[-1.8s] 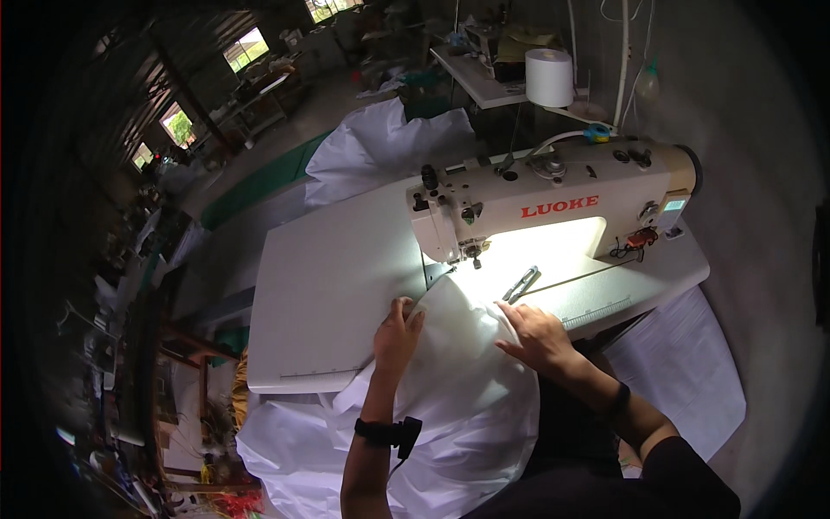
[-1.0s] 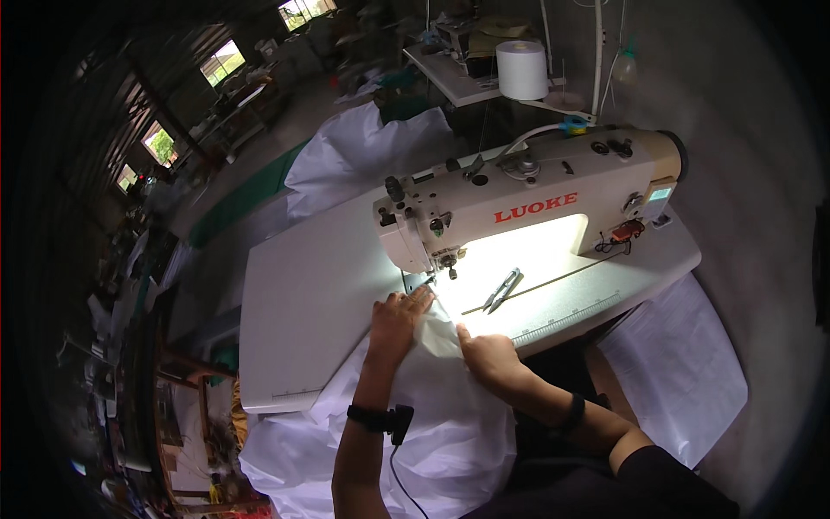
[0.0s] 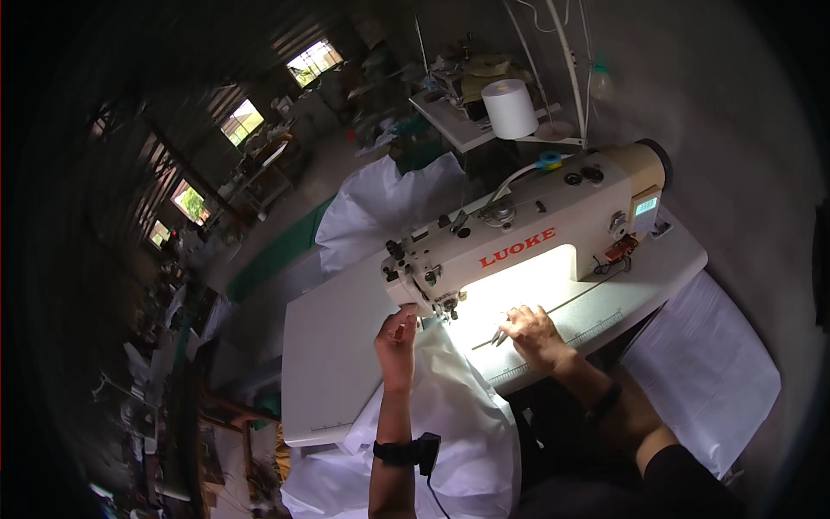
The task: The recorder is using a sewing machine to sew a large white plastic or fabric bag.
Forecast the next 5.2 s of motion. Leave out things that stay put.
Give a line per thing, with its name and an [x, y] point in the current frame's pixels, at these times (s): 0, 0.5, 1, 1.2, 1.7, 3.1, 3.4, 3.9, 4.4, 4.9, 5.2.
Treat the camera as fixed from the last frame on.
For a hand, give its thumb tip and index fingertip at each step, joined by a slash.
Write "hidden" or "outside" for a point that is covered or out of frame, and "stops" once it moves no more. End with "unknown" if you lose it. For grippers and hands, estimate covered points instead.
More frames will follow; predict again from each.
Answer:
metal thread snips: [502, 333] [509, 304] [491, 364] hidden hidden hidden hidden hidden hidden [526, 286] [512, 291]
left hand: [414, 317]/[414, 308] [406, 315]/[410, 322] [506, 455]/[512, 446] [483, 419]/[495, 406] [484, 392]/[482, 388] [423, 334]/[419, 336] [421, 333]/[417, 334] [419, 331]/[417, 334] [423, 328]/[418, 334] stops
right hand: [508, 335]/[502, 327] [516, 310]/[519, 312] [495, 370]/[475, 371] [516, 400]/[510, 396] [517, 383]/[540, 374] [641, 133]/[643, 136] [624, 111]/[628, 116] [618, 101]/[625, 106] [625, 150]/[626, 139] [484, 329]/[491, 315] [441, 321]/[443, 313]

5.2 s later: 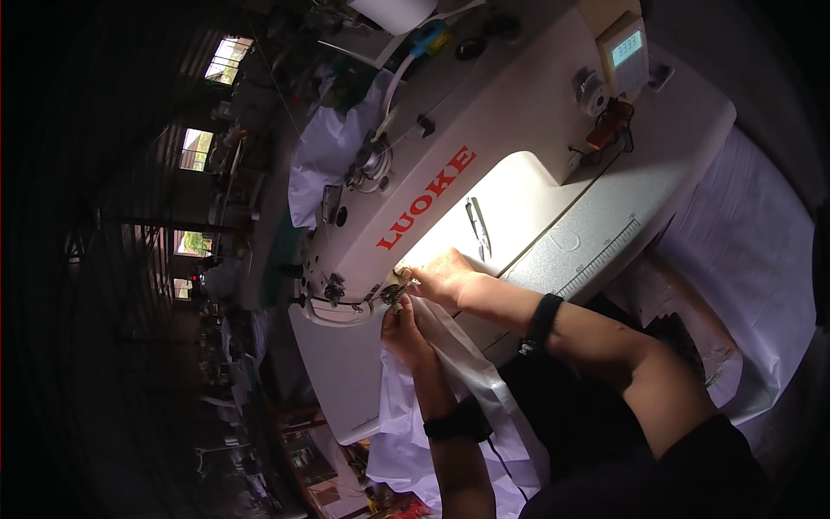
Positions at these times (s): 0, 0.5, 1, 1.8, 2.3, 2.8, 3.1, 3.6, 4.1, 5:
right hand: [414, 286]/[414, 274] [429, 278]/[438, 274] [408, 286]/[414, 281] [429, 274]/[439, 278] [418, 283]/[435, 282] [418, 283]/[432, 281] [417, 284]/[433, 282] [417, 282]/[427, 281] [410, 290]/[412, 281] [410, 290]/[417, 284]

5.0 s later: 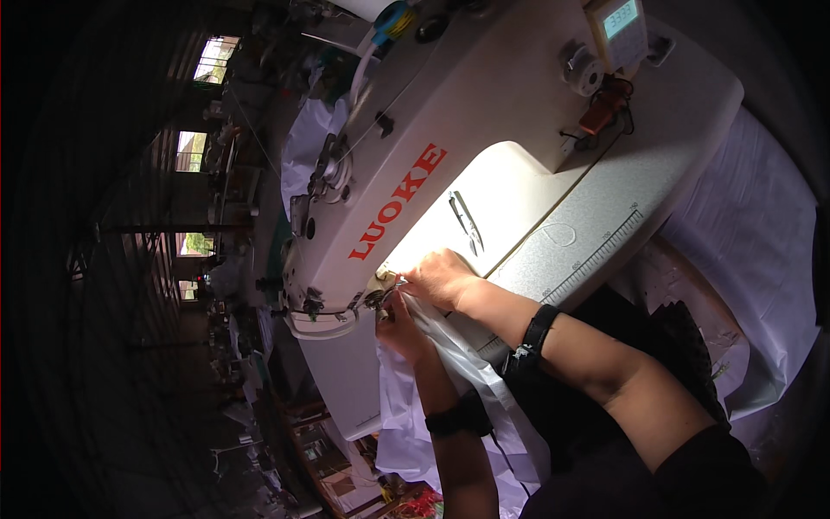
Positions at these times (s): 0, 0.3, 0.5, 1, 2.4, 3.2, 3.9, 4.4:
metal thread snips: [466, 222] [466, 222] [466, 222] [466, 222] [500, 217] [495, 230] stops
left hand: [393, 295]/[393, 292] [395, 296]/[394, 297] [399, 317]/[393, 312] [425, 328]/[423, 325] [416, 292]/[412, 298] [404, 296]/[402, 293] stops
right hand: [402, 287]/[409, 280] [400, 281]/[411, 280] [423, 292]/[435, 294] [466, 250]/[463, 248] [498, 229]/[513, 215] [495, 243]/[510, 224] stops

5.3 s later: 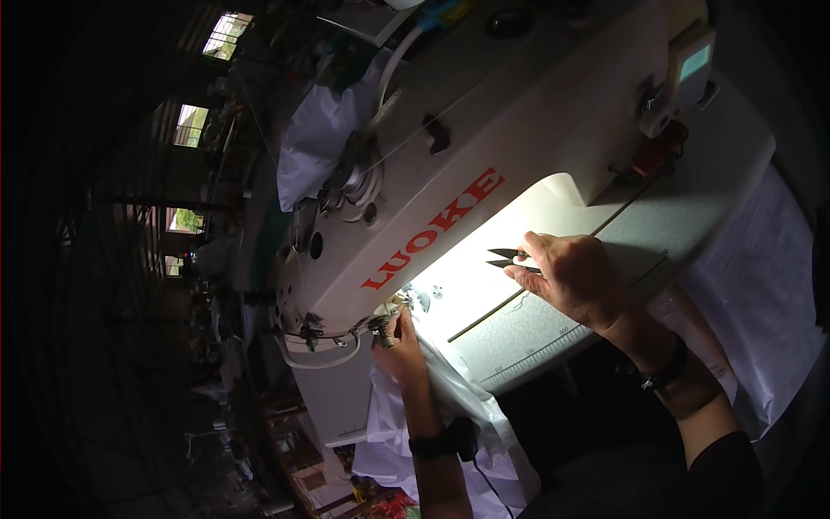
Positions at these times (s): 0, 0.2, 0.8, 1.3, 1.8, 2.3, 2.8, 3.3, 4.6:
metal thread snips: [515, 259] [515, 260] [516, 263] [518, 265] [517, 266] [517, 265] [517, 265] [517, 265] [530, 270]
right hand: [514, 274]/[533, 255] [512, 271]/[532, 254] [521, 272]/[536, 255] [518, 267]/[530, 249] [518, 265]/[529, 246] [525, 267]/[528, 244] [519, 266]/[528, 246] [522, 266]/[529, 245] [586, 297]/[577, 284]

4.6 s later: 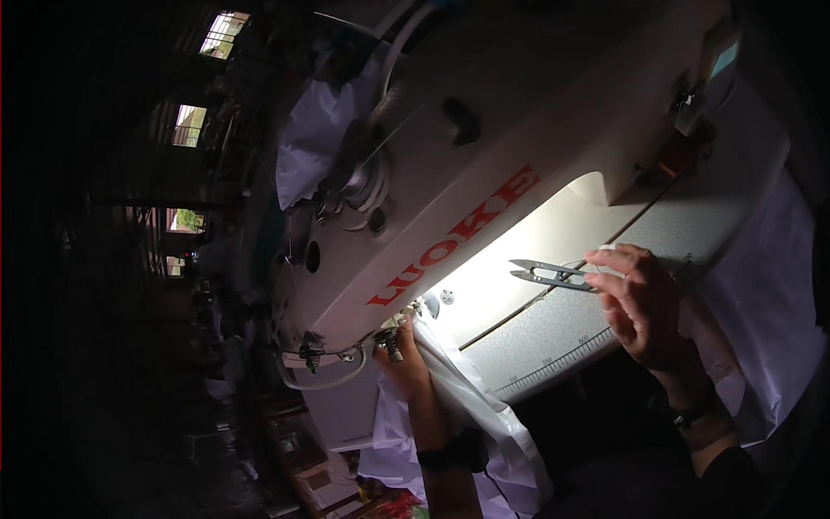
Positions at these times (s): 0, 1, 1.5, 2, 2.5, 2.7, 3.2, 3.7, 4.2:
left hand: [403, 318]/[397, 320] [402, 321]/[397, 321] [403, 320]/[400, 321] [403, 317]/[398, 318] [404, 317]/[400, 316] [404, 317]/[400, 317] [404, 319]/[398, 322] [417, 319]/[409, 308] [415, 317]/[406, 312]
right hand: [607, 303]/[599, 290] [593, 304]/[586, 294] [592, 305]/[584, 294] [590, 304]/[583, 292] [591, 300]/[586, 292] [591, 299]/[586, 291] [562, 316]/[555, 300] [422, 305]/[412, 288] [442, 283]/[451, 279]

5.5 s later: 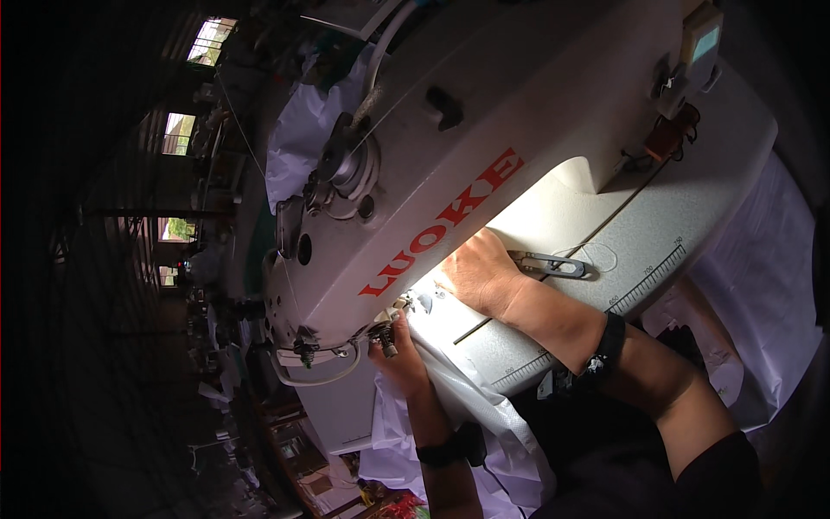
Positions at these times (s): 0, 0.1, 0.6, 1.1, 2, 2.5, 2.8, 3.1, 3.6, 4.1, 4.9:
right hand: [444, 271]/[450, 267] [447, 273]/[453, 271] [445, 270]/[450, 267] [445, 269]/[449, 267] [449, 271]/[451, 269] [449, 272]/[450, 269] [448, 277]/[446, 272] [424, 277]/[421, 277] [421, 278]/[422, 278] stops

